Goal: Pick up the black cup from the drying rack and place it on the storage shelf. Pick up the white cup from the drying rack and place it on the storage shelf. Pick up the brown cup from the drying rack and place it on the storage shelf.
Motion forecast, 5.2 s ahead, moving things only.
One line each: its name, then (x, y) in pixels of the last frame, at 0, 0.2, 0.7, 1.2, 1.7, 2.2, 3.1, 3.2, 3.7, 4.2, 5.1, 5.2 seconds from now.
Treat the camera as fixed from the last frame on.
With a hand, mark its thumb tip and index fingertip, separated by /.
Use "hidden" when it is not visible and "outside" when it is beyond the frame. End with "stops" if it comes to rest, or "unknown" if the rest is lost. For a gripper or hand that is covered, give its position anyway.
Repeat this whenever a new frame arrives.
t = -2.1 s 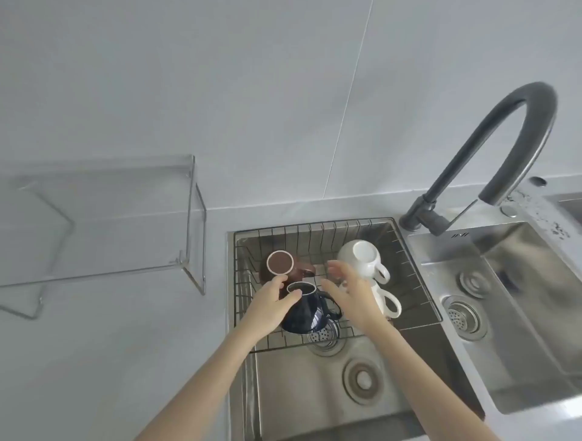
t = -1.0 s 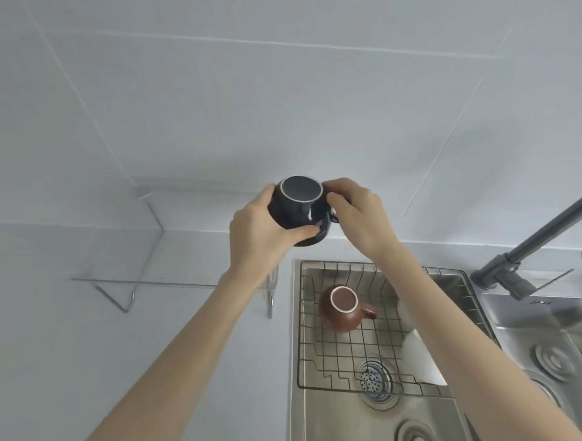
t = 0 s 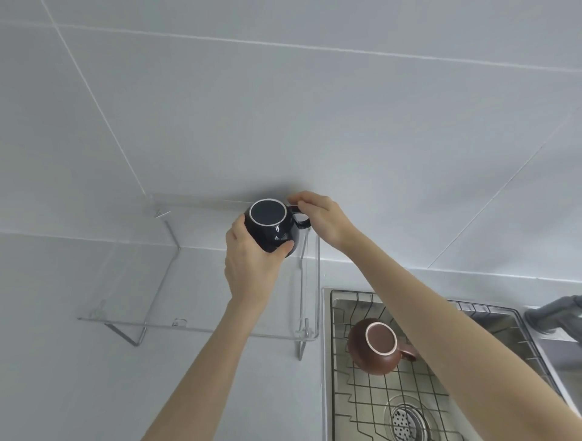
white cup: (473, 407) (473, 407) (473, 407) (471, 408) (476, 383) (345, 289) (267, 297) (266, 299) (297, 309) stops
brown cup: (375, 346) (375, 346) (375, 346) (375, 346) (375, 346) (375, 346) (375, 346) (375, 346) (375, 346) (388, 345) (403, 261) (352, 239)
left hand: (292, 243)/(250, 215) (304, 240)/(259, 209) (481, 369)/(457, 335) (513, 440)/(477, 403) (520, 412)/(485, 379) (368, 332)/(355, 285) (265, 323)/(261, 279) (267, 327)/(261, 274) (431, 360)/(419, 316) (403, 368)/(368, 315) (411, 279)/(361, 216) (365, 257)/(311, 194)
right hand: (302, 203)/(285, 199) (352, 205)/(334, 197) (522, 325)/(502, 316) (537, 413)/(515, 403) (544, 389)/(517, 380) (401, 288)/(380, 282) (299, 301)/(293, 290) (302, 301)/(295, 289) (429, 321)/(413, 310) (424, 353)/(422, 363) (461, 242)/(442, 245) (416, 216)/(392, 232)

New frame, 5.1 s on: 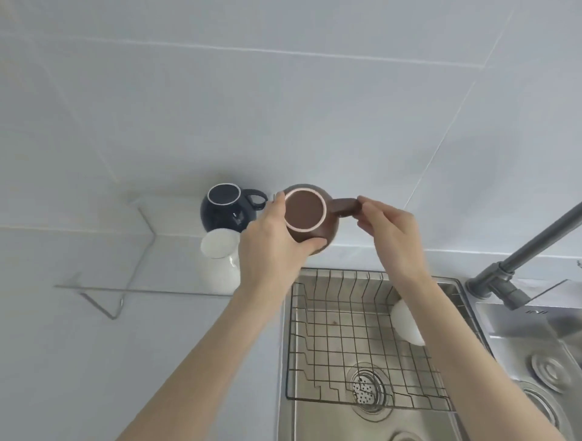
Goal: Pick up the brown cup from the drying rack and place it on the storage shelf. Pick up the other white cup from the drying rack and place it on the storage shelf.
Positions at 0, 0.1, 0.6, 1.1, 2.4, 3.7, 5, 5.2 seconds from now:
brown cup: (306, 216) (262, 195) (138, 216) (142, 210) (146, 207) stops
white cup: (406, 323) (406, 323) (406, 323) (406, 323) (406, 323) (384, 261) (105, 251) (107, 250)
left hand: (327, 237)/(289, 188) (283, 217)/(240, 168) (143, 223)/(118, 204) (145, 210)/(121, 196) (407, 322)/(397, 297) (404, 283)/(369, 231) (100, 263)/(83, 243) (101, 261)/(83, 240)
right hand: (365, 204)/(346, 206) (322, 182)/(298, 194) (169, 189)/(164, 203) (173, 198)/(158, 199) (459, 305)/(446, 297) (420, 277)/(413, 260) (126, 248)/(131, 258) (125, 246)/(131, 252)

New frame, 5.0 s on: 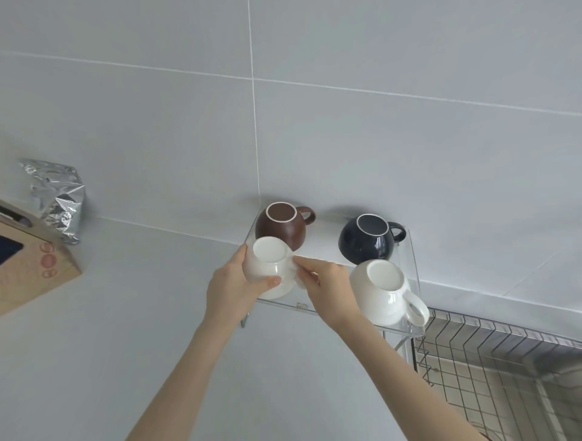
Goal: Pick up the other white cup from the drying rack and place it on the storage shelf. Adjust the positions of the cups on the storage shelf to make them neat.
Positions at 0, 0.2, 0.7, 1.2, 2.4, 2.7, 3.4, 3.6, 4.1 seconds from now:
left hand: (281, 279)/(261, 256) (280, 277)/(258, 253) (261, 250)/(247, 237) (239, 249)/(253, 254) (267, 198)/(269, 206) (266, 197)/(268, 207) (349, 225)/(353, 233) (345, 220)/(349, 226) (344, 221)/(349, 225)
right hand: (304, 267)/(304, 278) (301, 265)/(299, 271) (322, 271)/(318, 261) (322, 271)/(309, 270) (303, 232)/(306, 214) (310, 231)/(311, 215) (418, 250)/(404, 224) (421, 257)/(408, 230) (417, 258)/(409, 233)

